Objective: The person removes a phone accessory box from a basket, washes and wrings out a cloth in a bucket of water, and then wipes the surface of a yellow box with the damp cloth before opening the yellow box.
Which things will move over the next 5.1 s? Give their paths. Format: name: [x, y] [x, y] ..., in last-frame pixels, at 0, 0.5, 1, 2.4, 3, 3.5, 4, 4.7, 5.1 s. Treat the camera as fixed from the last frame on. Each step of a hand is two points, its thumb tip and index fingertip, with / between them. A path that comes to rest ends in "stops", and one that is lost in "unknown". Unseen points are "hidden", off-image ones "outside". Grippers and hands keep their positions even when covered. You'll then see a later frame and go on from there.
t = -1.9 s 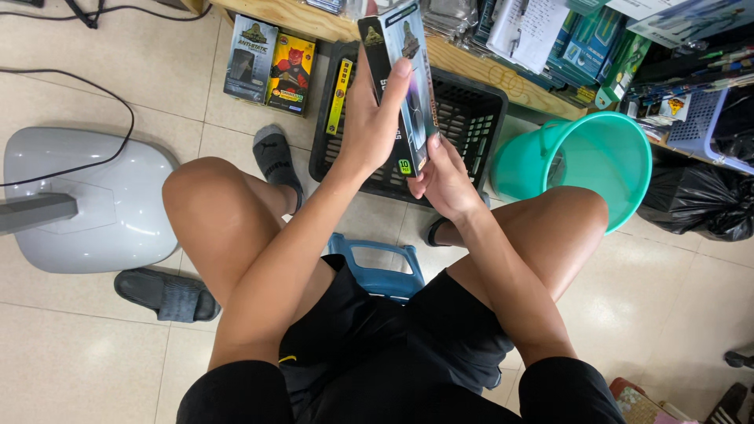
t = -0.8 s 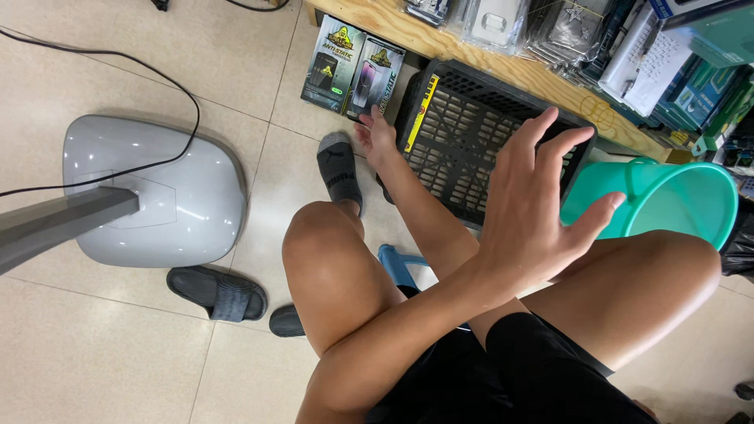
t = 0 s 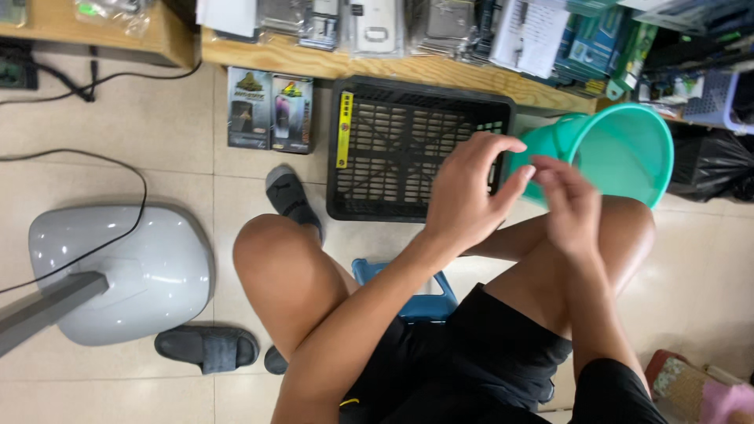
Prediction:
green plastic bucket: [603, 159] [660, 184] [603, 178] [578, 189] stops
gray cloth: [600, 171] [600, 171] [600, 171] [513, 171] [528, 180] [510, 174] [527, 173] [536, 188] [532, 175]
left hand: [532, 170]/[525, 149] [582, 179]/[576, 177] [623, 171]/[614, 168] [490, 183]/[494, 171] [528, 165]/[513, 177] [511, 158]/[494, 161] [528, 155]/[534, 168] [525, 167]/[523, 178] [528, 179]/[521, 186]
right hand: [544, 173]/[537, 159] [582, 207]/[593, 195] [558, 185]/[556, 194] [523, 173]/[519, 190] [551, 155]/[542, 171] [491, 190]/[495, 173] [522, 174]/[520, 186] [562, 163]/[551, 170] [538, 166]/[525, 174]

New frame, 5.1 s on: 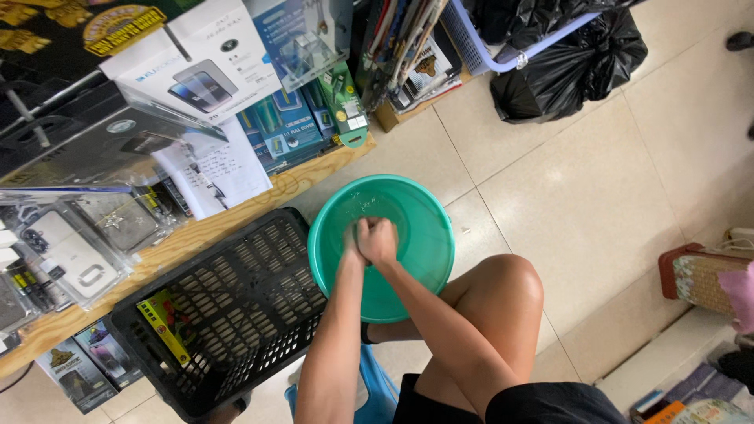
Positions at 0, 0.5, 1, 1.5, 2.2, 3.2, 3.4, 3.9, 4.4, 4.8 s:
gray cloth: [370, 226] [369, 212] [377, 238] [367, 234] [360, 220] [378, 245] [371, 241] [371, 246] [360, 246] [374, 231]
left hand: [373, 228]/[380, 230] [358, 216]/[343, 217] [357, 226]/[346, 233] [364, 223]/[356, 228] [334, 250]/[336, 251] [371, 229]/[379, 229] [355, 227]/[352, 233] [366, 232]/[353, 233] [369, 250]/[341, 221] [381, 240]/[372, 228]
right hand: [364, 220]/[361, 231] [361, 227]/[365, 206] [370, 212]/[374, 212] [355, 226]/[363, 228] [355, 221]/[354, 229] [371, 211]/[378, 218] [372, 212]/[382, 211] [369, 233]/[369, 228] [359, 225]/[367, 232] [374, 236]/[377, 230]

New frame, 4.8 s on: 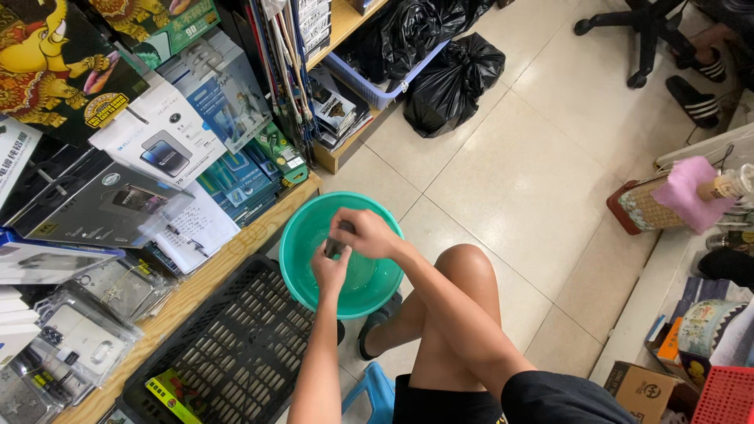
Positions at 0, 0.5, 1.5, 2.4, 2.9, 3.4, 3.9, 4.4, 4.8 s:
gray cloth: [337, 240] [329, 247] [333, 253] [342, 267] [331, 252] [339, 242] [341, 258] [333, 252] [330, 255]
left hand: [349, 251]/[339, 245] [325, 248]/[321, 240] [310, 230]/[328, 235] [332, 229]/[340, 257] [318, 240]/[331, 245] [322, 260]/[338, 242] [337, 261]/[339, 249] [323, 254]/[328, 259] [339, 271]/[341, 267]
right hand: [332, 236]/[334, 233] [347, 237]/[347, 233] [338, 262]/[334, 243] [327, 281]/[331, 282] [340, 268]/[340, 256] [330, 257]/[342, 261] [338, 280]/[348, 276] [337, 261]/[344, 256] [329, 251]/[333, 253]

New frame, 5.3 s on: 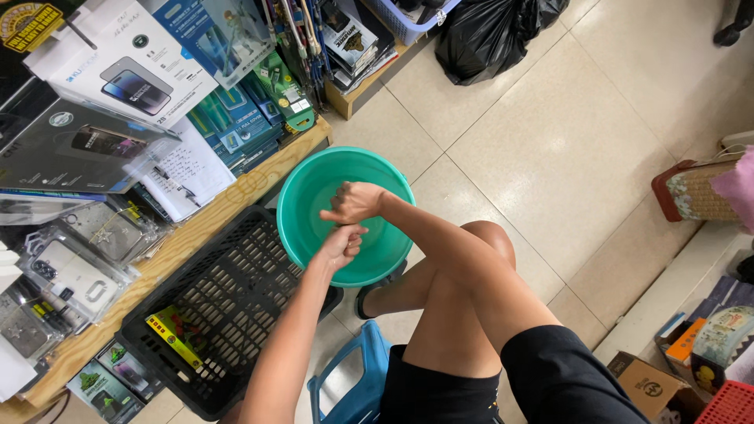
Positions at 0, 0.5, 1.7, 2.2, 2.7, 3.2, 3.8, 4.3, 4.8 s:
gray cloth: [348, 224] [335, 213] [283, 296] [220, 358] [197, 373] [73, 413] [148, 311] [180, 359] [152, 356]
left hand: [366, 235]/[351, 234] [351, 237]/[321, 224] [333, 297]/[318, 289] [214, 367]/[217, 341] [202, 385]/[194, 365] outside/[65, 390] [116, 371]/[105, 395] [178, 398]/[93, 360] [121, 416]/[107, 398]
right hand: [326, 214]/[319, 215] [343, 227]/[337, 191] [288, 313]/[291, 298] [229, 367]/[229, 358] [205, 369]/[205, 368] [89, 389]/[93, 391] [184, 244]/[181, 256] [173, 356]/[179, 351] [194, 280]/[201, 280]

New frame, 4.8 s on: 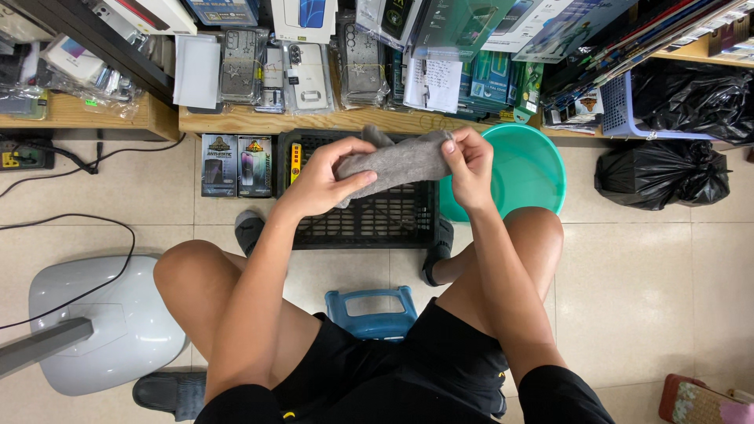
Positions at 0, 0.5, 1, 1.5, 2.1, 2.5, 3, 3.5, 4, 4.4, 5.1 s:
gray cloth: [397, 161] [384, 180] [412, 174] [389, 164] [387, 159] [387, 138] [388, 143] [388, 146] [363, 131] [355, 138] [356, 136]
left hand: [373, 175]/[378, 158] [382, 171]/[374, 122] [391, 163]/[415, 172] [354, 163]/[355, 163] [343, 166]/[338, 143] [339, 132]/[331, 126] [317, 142]/[312, 137] [302, 116]/[301, 111] [277, 114]/[281, 110] [268, 114]/[267, 112] [272, 113]/[268, 115]
right hand: [449, 144]/[447, 148] [395, 203]/[399, 196] [426, 169]/[426, 141] [436, 178]/[436, 128] [452, 137]/[445, 131] [463, 136]/[459, 125] [483, 132]/[482, 119] [468, 135]/[491, 117] [444, 149]/[452, 136] [440, 141]/[450, 126] [442, 141]/[453, 145]

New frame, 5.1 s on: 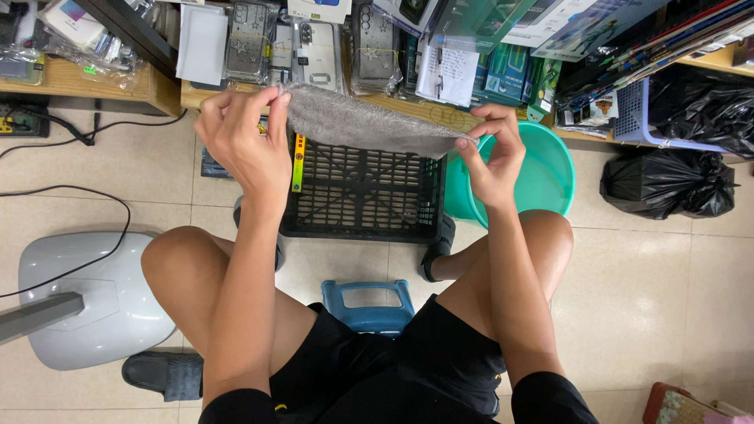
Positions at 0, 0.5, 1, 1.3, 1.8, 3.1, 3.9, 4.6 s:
gray cloth: [371, 124] [390, 133] [393, 131] [413, 130] [406, 122] [405, 128] [398, 131] [402, 119]
left hand: [286, 92]/[281, 94] [292, 100]/[301, 112] [293, 93]/[314, 102] [332, 115]/[325, 89] [313, 101]/[311, 96] [318, 112]/[316, 103] [308, 118]/[313, 111] [313, 102]/[309, 81]
right hand: [460, 135]/[471, 140] [484, 136]/[492, 137] [491, 129]/[497, 134] [519, 119]/[514, 130] [510, 122]/[507, 130] [511, 115]/[506, 127] [515, 112]/[506, 120] [515, 106]/[498, 117]

